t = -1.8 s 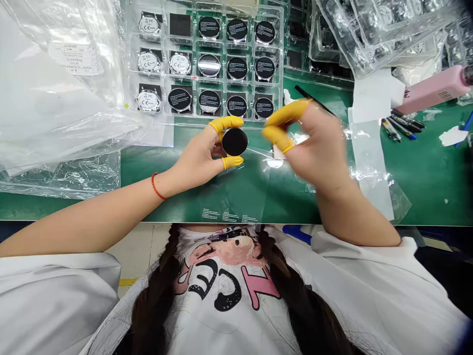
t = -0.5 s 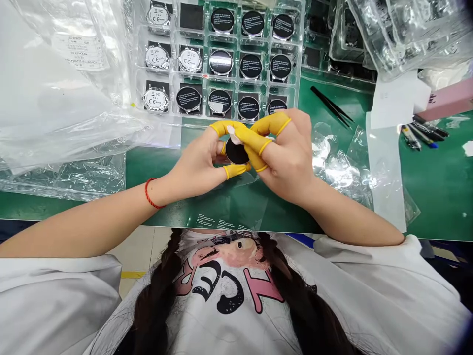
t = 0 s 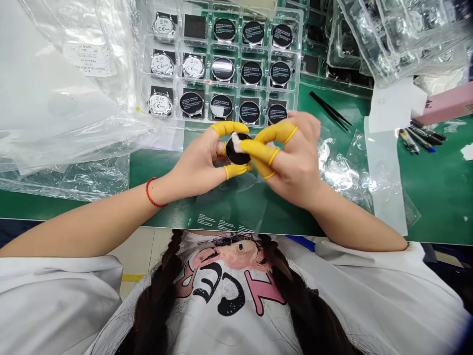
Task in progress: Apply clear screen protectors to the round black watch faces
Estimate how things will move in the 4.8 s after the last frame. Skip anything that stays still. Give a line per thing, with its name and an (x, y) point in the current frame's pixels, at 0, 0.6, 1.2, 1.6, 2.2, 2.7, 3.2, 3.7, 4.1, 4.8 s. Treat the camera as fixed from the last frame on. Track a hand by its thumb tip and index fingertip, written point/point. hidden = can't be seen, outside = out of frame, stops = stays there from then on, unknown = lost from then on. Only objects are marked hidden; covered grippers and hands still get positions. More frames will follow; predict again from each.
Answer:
round black watch face: (239, 149) (237, 142) (233, 139) (235, 142) (247, 160) (245, 153) (245, 153) (245, 153) (245, 152) (241, 148)
white wiping cloth: (238, 143) (245, 155) (234, 152) (298, 105) stops
clear round screen protector with white text: hidden hidden hidden hidden (253, 140) (247, 154) (246, 153) (246, 153) (247, 153) (241, 148)
left hand: (250, 171)/(246, 134) (253, 166)/(245, 127) (251, 162)/(238, 122) (249, 166)/(240, 122) (249, 183)/(259, 149) (253, 175)/(252, 137) (253, 176)/(251, 137) (254, 176)/(251, 137) (256, 176)/(250, 136) (253, 171)/(247, 134)
right hand: (249, 152)/(234, 149) (264, 158)/(245, 156) (247, 158)/(232, 160) (302, 108)/(305, 78) (261, 131)/(265, 133) (254, 145)/(258, 150) (252, 141)/(257, 147) (252, 141)/(257, 147) (249, 142)/(257, 148) (290, 145)/(289, 136)

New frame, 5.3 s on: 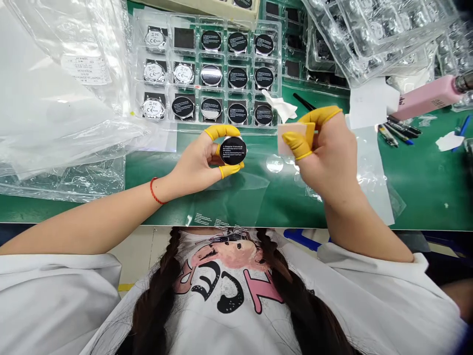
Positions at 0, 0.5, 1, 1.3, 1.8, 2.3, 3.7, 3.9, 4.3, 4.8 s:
round black watch face: (233, 150) (231, 146) (231, 144) (232, 143) (232, 144) (234, 153) (184, 40) stops
round black watch face: (183, 74) (183, 74) (183, 74) (183, 74) (183, 74) (183, 74) (183, 74) (183, 74) (189, 65) (239, 161)
small white and yellow squeegee card: (295, 139) (240, 153) (238, 154) (236, 157) (236, 159) (238, 135) (284, 150) stops
clear round screen protector with white text: (233, 150) (231, 146) (231, 144) (232, 143) (233, 145) (234, 153) (184, 40) stops
left hand: (241, 171)/(238, 138) (238, 165)/(229, 130) (241, 164)/(233, 130) (239, 164)/(232, 131) (240, 163)/(234, 130) (240, 170)/(237, 137) (227, 158)/(232, 133) (228, 161)/(239, 146) (232, 146)/(230, 122) (248, 185)/(251, 132)
right hand: (284, 133)/(286, 131) (233, 157)/(228, 156) (238, 158)/(234, 153) (235, 159)/(233, 156) (234, 159)/(230, 158) (245, 138)/(238, 140) (185, 11)/(187, 14) unknown

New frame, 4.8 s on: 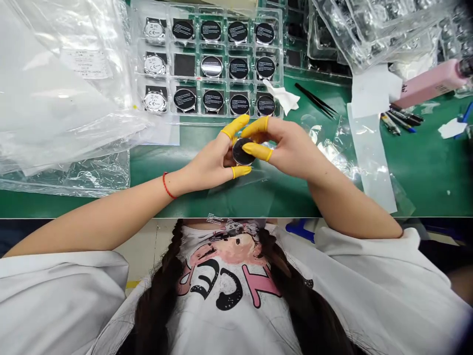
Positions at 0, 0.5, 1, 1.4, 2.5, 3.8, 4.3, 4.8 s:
round black watch face: (243, 151) (242, 147) (232, 136) (231, 135) (214, 103) (200, 92) (209, 98) (206, 99)
white wiping cloth: (283, 98) (283, 98) (247, 127) (217, 155) (243, 111) (239, 116) stops
clear screen protector backing sheet: (238, 199) (238, 199) (238, 199) (238, 199) (238, 199) (219, 172) (228, 168) (230, 168)
left hand: (253, 174)/(254, 121) (243, 166)/(245, 135) (241, 157)/(236, 122) (240, 157)/(236, 126) (235, 139)/(215, 81) (222, 123)/(190, 68) (226, 115)/(212, 88) (227, 114)/(207, 90)
right hand: (243, 148)/(240, 141) (308, 123)/(317, 120) (252, 125)/(251, 127) (229, 146)/(218, 144) (254, 113)/(249, 101) (273, 114)/(266, 97) (257, 120)/(257, 100) (256, 117)/(261, 117)

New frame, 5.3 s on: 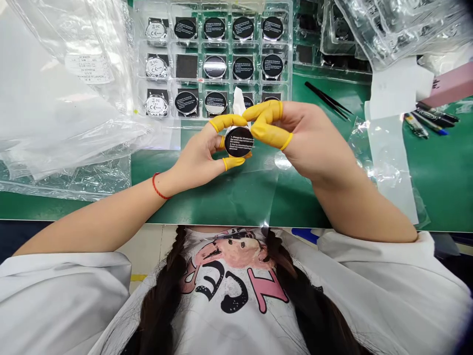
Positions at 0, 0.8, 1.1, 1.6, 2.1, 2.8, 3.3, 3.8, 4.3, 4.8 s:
round black watch face: (239, 141) (239, 143) (239, 143) (239, 143) (234, 138) (233, 138) (233, 143) (236, 144) (225, 132) (231, 134)
small white and yellow squeegee card: (294, 145) (294, 145) (294, 145) (294, 145) (294, 145) (296, 149) (236, 136) (244, 122) (231, 155) (313, 114)
clear round screen protector with white text: (239, 142) (239, 144) (239, 144) (239, 143) (234, 138) (233, 138) (233, 144) (236, 144) (225, 132) (231, 134)
left hand: (247, 166)/(244, 125) (251, 165)/(243, 126) (252, 165)/(243, 126) (251, 166)/(243, 126) (245, 162)/(236, 123) (246, 163)/(236, 122) (246, 166)/(236, 127) (249, 167)/(240, 127) (242, 157)/(228, 115) (242, 158)/(236, 119)
right hand: (248, 126)/(259, 136) (238, 133)/(248, 136) (238, 131)/(249, 135) (237, 132)/(249, 136) (285, 133)/(291, 122) (293, 155)/(304, 150) (240, 138)/(236, 135) (251, 125)/(240, 124) (235, 149)/(226, 146) (319, 109)/(320, 97)

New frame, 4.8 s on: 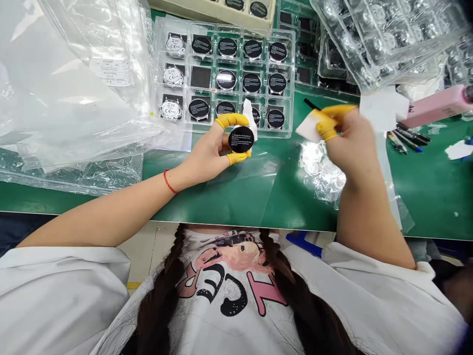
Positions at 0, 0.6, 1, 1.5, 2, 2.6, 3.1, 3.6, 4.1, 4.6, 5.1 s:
round black watch face: (241, 139) (223, 38) (201, 77) stops
round black watch face: (173, 76) (173, 76) (173, 76) (222, 72) (252, 154) (242, 150) (240, 150) (240, 149) (241, 153) (243, 150) (242, 146)
white wiping cloth: (251, 117) (251, 117) (251, 117) (251, 117) (251, 117) (251, 117) (251, 117) (251, 117) (251, 117) (248, 119) (228, 139)
small white and yellow squeegee card: (313, 126) (306, 141) stops
clear round screen protector with white text: (241, 139) (223, 38) (201, 77) stops
left hand: (250, 162)/(246, 127) (243, 154)/(242, 129) (242, 157)/(251, 144) (245, 137)/(245, 119) (266, 176)/(269, 130) (252, 169)/(252, 139) (252, 173)/(247, 137) stops
right hand: (318, 123)/(319, 113) (228, 51)/(220, 31) (180, 69)/(174, 60) (225, 81)/(219, 71) (254, 148)/(250, 145) (337, 178)/(339, 163) unknown

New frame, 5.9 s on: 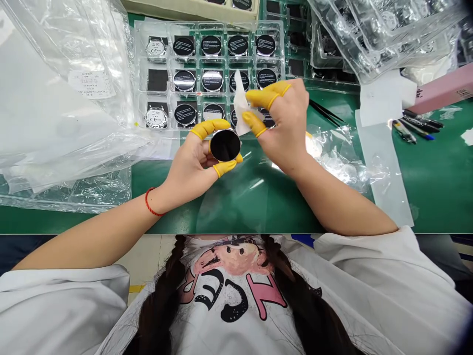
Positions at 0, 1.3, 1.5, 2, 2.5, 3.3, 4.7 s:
round black watch face: (225, 145) (228, 142) (231, 147) (232, 150) (232, 150) (233, 148) (237, 157)
white wiping cloth: (241, 105) (237, 119) stops
small white and yellow squeegee card: (311, 144) hidden hidden hidden hidden hidden (249, 136)
clear round screen protector with white text: hidden (245, 135) (234, 148) (233, 150) (233, 149) (234, 147) (239, 155)
left hand: (241, 164)/(225, 126) (242, 158)/(224, 123) (247, 167)/(232, 131) (245, 168)/(230, 133) (244, 169)/(229, 134) (241, 168)/(230, 132) (248, 178)/(243, 145)
right hand: (243, 111)/(240, 103) (262, 121)/(268, 126) (236, 140)/(245, 143) (229, 141)/(241, 145) (228, 141)/(241, 145) (259, 122)/(263, 124) (252, 139)/(238, 134)

